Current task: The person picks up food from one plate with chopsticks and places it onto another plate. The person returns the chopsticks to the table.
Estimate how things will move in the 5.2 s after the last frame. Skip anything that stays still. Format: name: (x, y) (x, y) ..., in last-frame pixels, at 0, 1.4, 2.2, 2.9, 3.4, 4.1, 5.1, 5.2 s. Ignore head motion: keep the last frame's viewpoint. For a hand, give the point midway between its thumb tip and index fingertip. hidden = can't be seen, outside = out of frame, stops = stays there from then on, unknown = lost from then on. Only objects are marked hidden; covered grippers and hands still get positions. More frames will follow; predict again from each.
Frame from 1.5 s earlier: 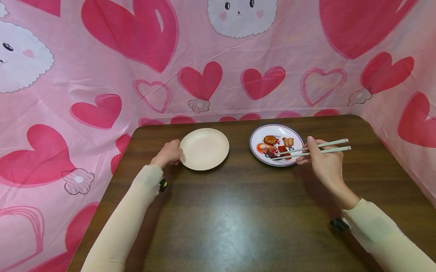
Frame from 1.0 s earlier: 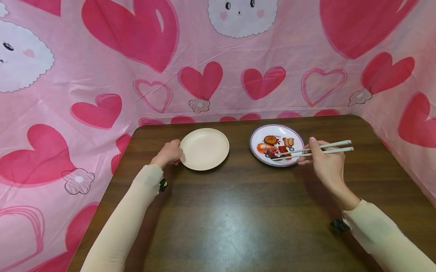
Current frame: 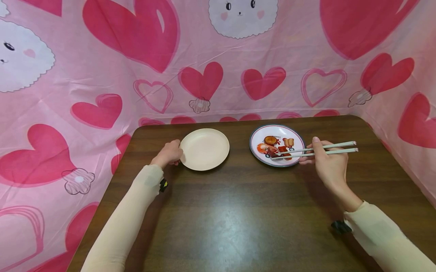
pair of pale green chopsticks: (316, 151) (313, 149) (315, 145) (312, 141) (308, 139) (301, 137) (281, 134) (279, 134)
dark red octopus tentacle: (272, 153) (269, 152) (268, 148) (264, 144) (261, 143) (256, 141) (239, 141) (238, 141)
right hand: (314, 141) (313, 138) (312, 134) (309, 130) (306, 128) (298, 125) (278, 123) (276, 123)

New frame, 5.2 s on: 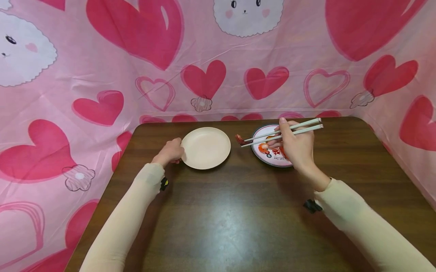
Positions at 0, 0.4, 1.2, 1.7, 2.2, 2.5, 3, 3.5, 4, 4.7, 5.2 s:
pair of pale green chopsticks: (282, 134) (275, 131) (261, 129) (253, 129) (248, 130) (244, 130) (236, 132) (231, 133) (225, 136) (218, 139) (217, 140)
dark red octopus tentacle: (240, 141) (235, 140) (225, 140) (220, 140) (217, 141) (215, 142) (208, 144) (205, 146) (200, 149) (195, 152) (194, 153)
right hand: (279, 123) (271, 122) (256, 119) (248, 119) (243, 120) (240, 121) (232, 123) (227, 125) (220, 128) (213, 131) (212, 132)

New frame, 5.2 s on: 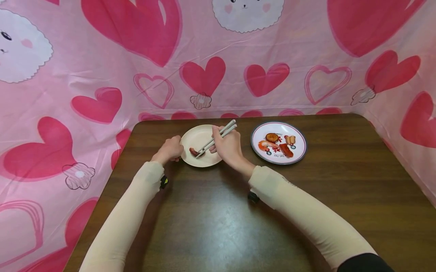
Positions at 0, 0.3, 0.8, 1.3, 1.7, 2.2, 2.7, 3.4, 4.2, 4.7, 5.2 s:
pair of pale green chopsticks: (217, 139) (217, 140) (216, 140) (216, 140) (216, 140) (217, 140) (217, 140) (217, 141) (220, 141) (225, 141) (234, 139)
right hand: (212, 131) (212, 132) (212, 132) (211, 132) (211, 133) (211, 134) (212, 134) (213, 133) (214, 134) (218, 135) (227, 133)

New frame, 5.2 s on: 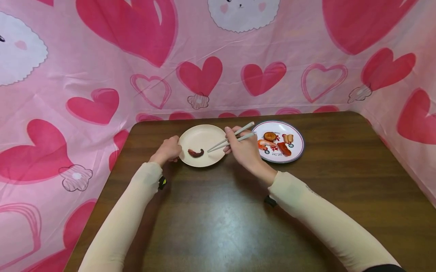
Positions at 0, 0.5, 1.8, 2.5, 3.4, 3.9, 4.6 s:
pair of pale green chopsticks: (232, 139) (241, 138) (253, 136) (260, 133) (276, 129) (287, 127) (292, 133)
right hand: (224, 133) (234, 131) (247, 128) (254, 126) (269, 122) (281, 118) (288, 124)

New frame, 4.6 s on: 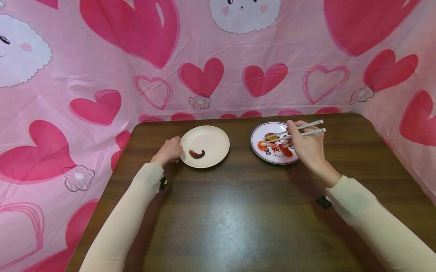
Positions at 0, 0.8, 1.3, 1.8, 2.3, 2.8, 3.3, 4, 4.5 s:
pair of pale green chopsticks: (294, 134) (295, 136) (294, 137) (296, 137) (300, 139) (303, 140) stops
right hand: (289, 125) (291, 127) (290, 127) (293, 128) (296, 129) (299, 131) (302, 130) stops

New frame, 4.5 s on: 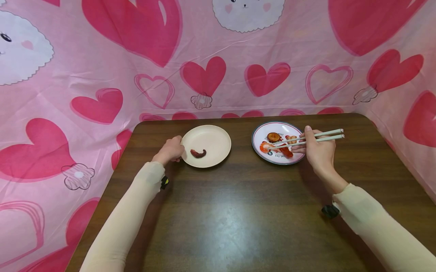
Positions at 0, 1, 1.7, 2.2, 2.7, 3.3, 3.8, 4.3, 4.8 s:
pair of pale green chopsticks: (307, 140) (309, 140) (312, 139) (312, 138) (312, 137) (309, 134) (304, 133) (299, 132) (292, 131)
orange and white shrimp: (266, 146) (267, 146) (267, 145) (267, 144) (266, 143) (263, 141) (258, 139) (254, 138) (248, 139)
right hand: (306, 130) (308, 130) (311, 128) (312, 127) (310, 126) (308, 124) (303, 121) (298, 120) (290, 119)

